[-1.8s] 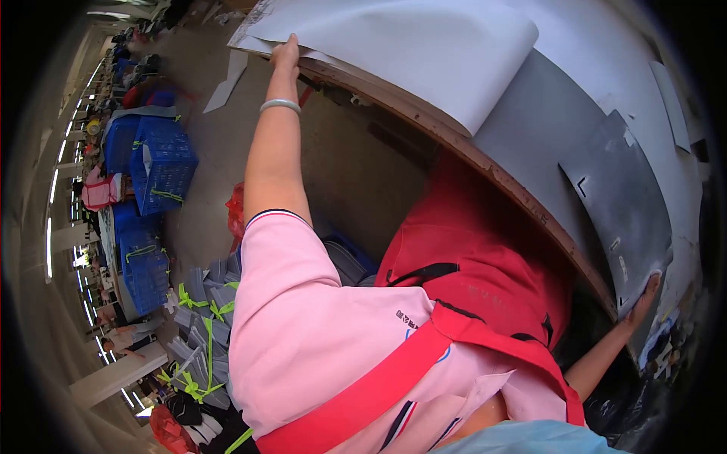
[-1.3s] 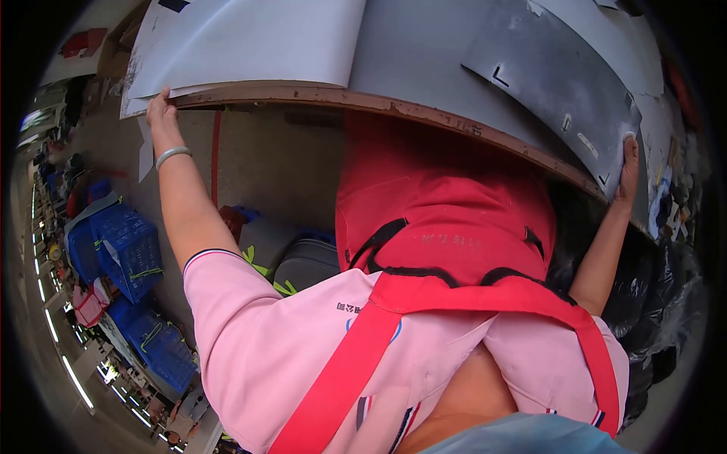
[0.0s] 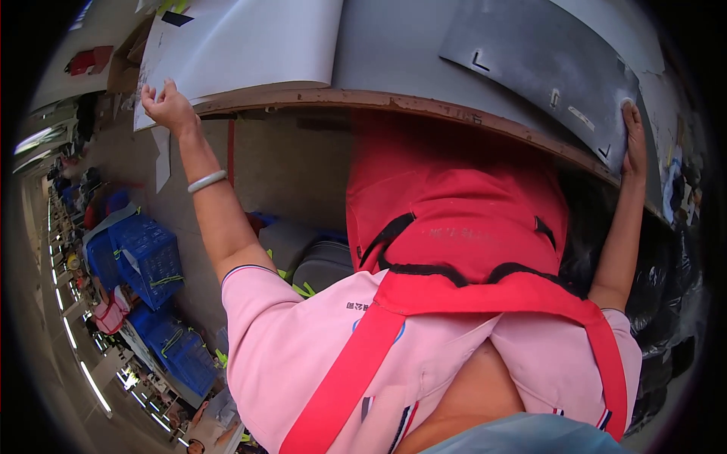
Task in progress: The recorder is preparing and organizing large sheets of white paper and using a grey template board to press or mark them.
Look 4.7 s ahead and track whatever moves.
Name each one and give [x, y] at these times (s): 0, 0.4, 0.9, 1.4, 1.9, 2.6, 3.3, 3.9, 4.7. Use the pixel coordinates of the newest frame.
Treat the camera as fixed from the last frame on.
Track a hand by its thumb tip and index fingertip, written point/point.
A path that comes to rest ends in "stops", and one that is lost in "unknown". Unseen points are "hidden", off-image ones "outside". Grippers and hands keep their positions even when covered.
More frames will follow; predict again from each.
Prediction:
grey template board: [551, 68] [511, 69] [502, 76] [499, 78] [499, 77] [491, 71] [479, 61] stops
round white chalk: [627, 102] [592, 71] [581, 74] hidden hidden [571, 66] [603, 80] [563, 125] [585, 95]
left hand: [170, 80]/[154, 85] [440, 97]/[443, 77] [431, 96]/[425, 81] [432, 96]/[424, 86] [429, 95]/[420, 87] [444, 97]/[425, 88] [536, 76]/[533, 68] [531, 71]/[529, 56] [535, 73]/[536, 59]
right hand: [624, 104]/[617, 98] [591, 74]/[590, 74] [582, 78]/[587, 82] [580, 75]/[585, 78] [574, 70]/[580, 76] [573, 68]/[580, 72] [596, 79]/[597, 76] [566, 128]/[567, 124] [583, 96]/[581, 93]

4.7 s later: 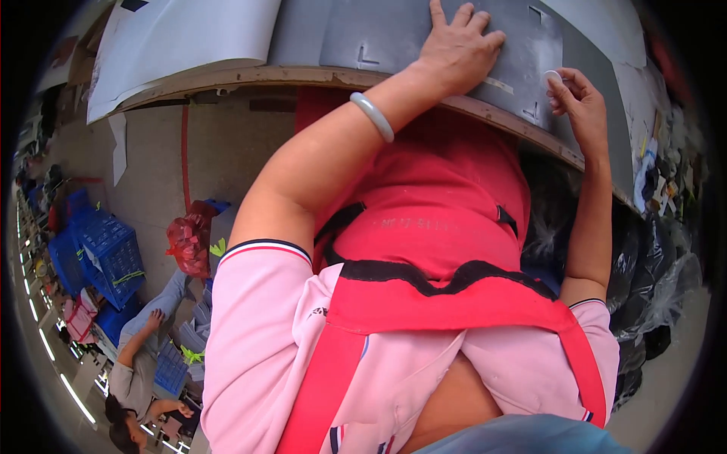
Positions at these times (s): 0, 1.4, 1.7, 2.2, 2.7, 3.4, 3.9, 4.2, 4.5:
round white chalk: [552, 77] [555, 16] [511, 10] hidden hidden hidden [514, 18] hidden hidden
right hand: [550, 78]/[548, 74] [545, 7]/outside [513, 8]/[512, 10] [509, 13]/[519, 18] [507, 11]/[516, 13] [507, 9]/[516, 13] [514, 16]/[518, 15] stops

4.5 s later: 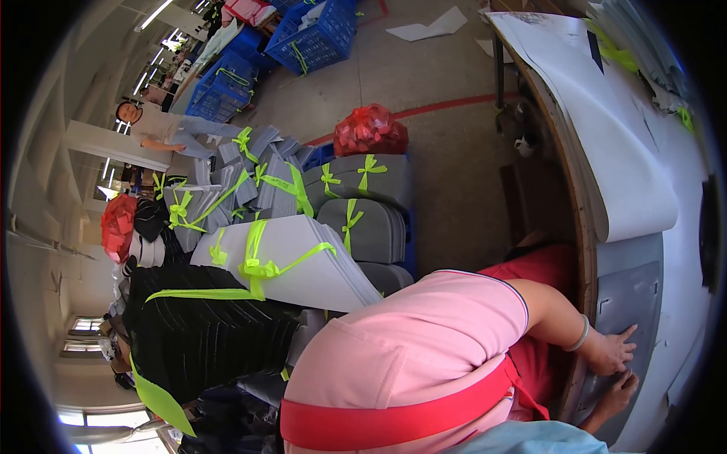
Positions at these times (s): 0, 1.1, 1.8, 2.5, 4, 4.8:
round white chalk: hidden hidden hidden [630, 371] [659, 287] [606, 307]
right hand: [629, 371]/[632, 373] [630, 367]/[633, 367] [627, 369]/[630, 369] [629, 374]/[629, 372] [659, 282]/[660, 283] [615, 300]/[613, 303]

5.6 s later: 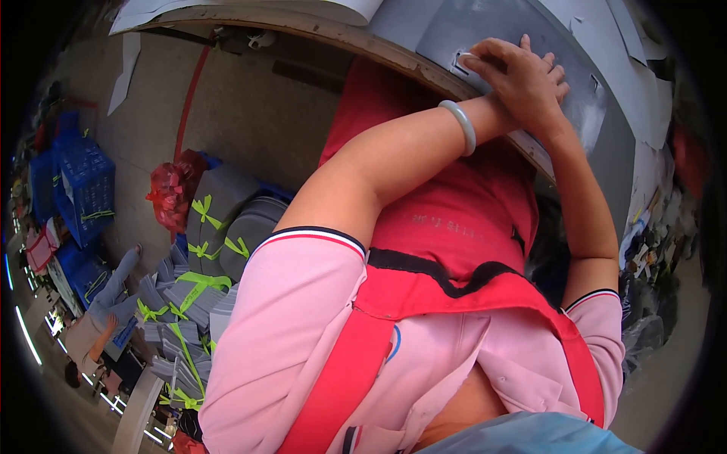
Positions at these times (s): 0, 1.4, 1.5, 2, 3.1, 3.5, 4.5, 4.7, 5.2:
grey template board: [517, 62] [517, 62] [517, 62] [525, 73] [587, 122] [581, 100] [565, 99] stops
round white chalk: [467, 59] [600, 117] [603, 121] [603, 110] hidden hidden [616, 165] stops
large white and grey sheet: [403, 20] [403, 20] [403, 20] [403, 20] [403, 20] [508, 78] outside outside outside
left hand: [554, 103]/[562, 84] [552, 95]/[557, 79] [554, 96]/[559, 81] [560, 150]/[576, 148] [496, 109]/[518, 111] [580, 163]/[589, 166] unknown
right hand: [469, 61]/[474, 55] [596, 116]/[594, 115] [604, 123]/[603, 120] [602, 117]/[599, 107] [626, 130]/[619, 115] [649, 164]/[645, 149] [618, 169]/[610, 153] [618, 174]/[611, 162] [618, 171]/[613, 163]

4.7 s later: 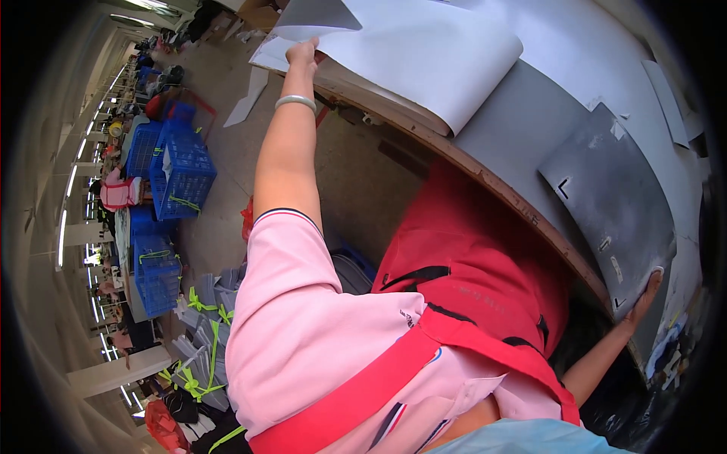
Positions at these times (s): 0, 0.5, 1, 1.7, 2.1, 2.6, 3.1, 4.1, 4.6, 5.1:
grey template board: [613, 204] [615, 207] [582, 192] [561, 191] [559, 194] [556, 192] [559, 192] [562, 179] stops
round white chalk: [658, 270] [661, 267] [650, 220] [635, 211] hidden hidden hidden [633, 240] [606, 261] [607, 265]
large white and grey sheet: [415, 59] [403, 64] stops
left hand: [316, 34]/[313, 36] [321, 54]/[315, 54] [449, 59]/[455, 51] [513, 187]/[521, 175] [515, 189]/[519, 179] [513, 189]/[516, 181] [515, 190]/[515, 181] [597, 194]/[597, 187] unknown
right hand: [659, 275]/[655, 264] [659, 272]/[656, 264] [648, 224]/[644, 222] [634, 213]/[634, 218] [633, 216]/[634, 221] [633, 219]/[634, 224] [632, 217]/[632, 222] [632, 244]/[631, 241] [605, 267]/[607, 262] [606, 266]/[609, 262]

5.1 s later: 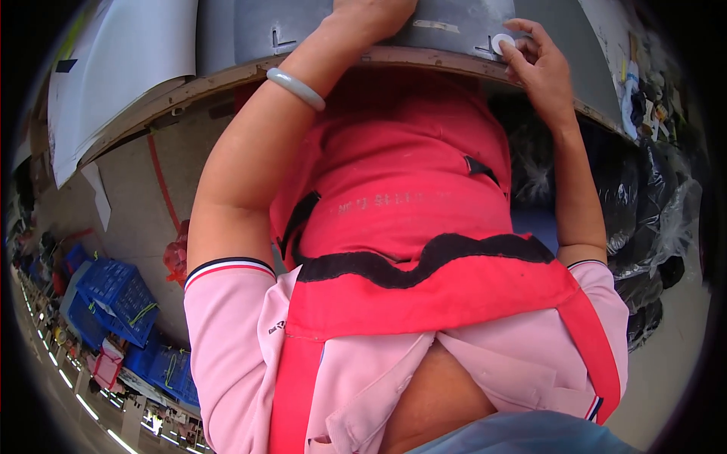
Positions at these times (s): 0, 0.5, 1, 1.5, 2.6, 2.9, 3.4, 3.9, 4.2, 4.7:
round white chalk: [502, 43] outside outside outside outside outside outside [301, 36] [300, 24] [302, 12]
right hand: [502, 46]/[502, 39] outside outside outside outside outside outside [289, 23]/[298, 20] [299, 23]/[305, 10] [314, 2]/outside

